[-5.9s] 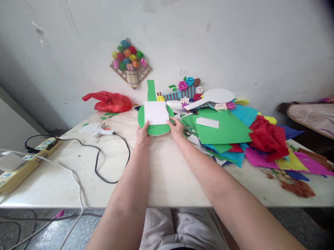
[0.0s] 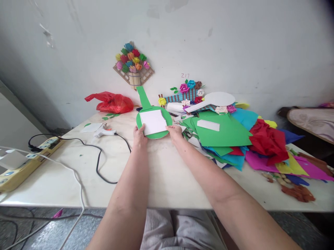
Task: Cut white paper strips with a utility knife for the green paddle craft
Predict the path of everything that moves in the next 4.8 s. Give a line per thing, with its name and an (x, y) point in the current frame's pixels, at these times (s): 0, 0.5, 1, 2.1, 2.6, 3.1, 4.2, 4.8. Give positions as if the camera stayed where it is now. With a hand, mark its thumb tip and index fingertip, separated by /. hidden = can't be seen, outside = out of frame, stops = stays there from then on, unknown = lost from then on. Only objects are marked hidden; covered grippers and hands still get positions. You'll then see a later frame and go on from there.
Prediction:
green paddle cutout: (152, 119) (150, 124) (149, 127) stops
white paper square: (153, 122) (155, 118) (162, 110) (150, 114) (150, 116) (146, 116) stops
black-handled scissors: hidden hidden hidden (180, 134) hidden hidden (162, 130) (162, 131)
left hand: (144, 125)/(140, 123) (143, 122)/(134, 122) (150, 119)/(146, 124) (159, 121)/(157, 121) (156, 122)/(156, 122) (153, 122)/(153, 121) (152, 121)/(151, 119) (152, 121)/(150, 118)
right hand: (165, 127)/(167, 128) (166, 124)/(167, 125) (172, 118)/(173, 120) (180, 135)/(181, 129) (183, 128)/(185, 124) unknown

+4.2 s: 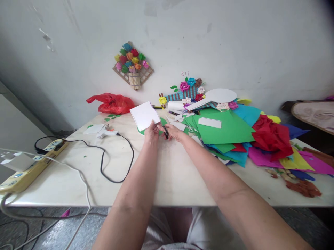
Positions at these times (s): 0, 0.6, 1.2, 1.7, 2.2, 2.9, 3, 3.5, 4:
white paper square: (145, 116) (145, 117) (145, 118) (147, 118) (148, 119) (151, 118) (153, 118) (153, 119) (156, 118)
left hand: (153, 121)/(152, 118) (153, 121)/(151, 118) (153, 121)/(152, 119) (153, 121)/(152, 120) (155, 121)/(153, 119) (157, 122)/(156, 119) (158, 122)/(157, 120) (159, 122)/(157, 121) (161, 122)/(160, 122)
right hand: (156, 125)/(161, 131) (155, 127)/(161, 131) (154, 128)/(160, 132) (155, 125)/(162, 130) (157, 124)/(162, 126) (160, 122)/(168, 119) (162, 121)/(169, 119) (161, 122)/(169, 119) (163, 121)/(172, 118)

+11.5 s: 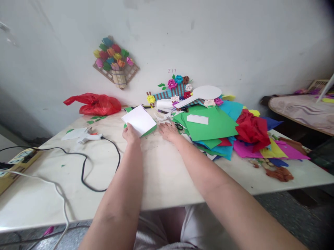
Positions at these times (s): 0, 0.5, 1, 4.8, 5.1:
green paddle cutout: (140, 126) (140, 126) (140, 126) (126, 129) (123, 129)
white paper square: (139, 120) (138, 120) (134, 120) (153, 115) (152, 117)
left hand: (128, 123)/(130, 127) (127, 123)/(130, 127) (123, 125)/(126, 128) (152, 137)/(149, 129) (149, 136)/(147, 131)
right hand: (160, 129)/(159, 126) (167, 126)/(164, 125) (163, 123)/(162, 122) (162, 119)/(159, 121) (162, 120)/(158, 123)

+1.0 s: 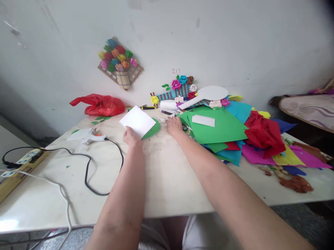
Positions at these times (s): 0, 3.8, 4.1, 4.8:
green paddle cutout: (145, 128) (129, 132) (127, 132) hidden
white paper square: (137, 122) (156, 116) (155, 118) (154, 118)
left hand: (127, 126)/(129, 129) (156, 138)/(153, 130) (152, 137)/(151, 132) unknown

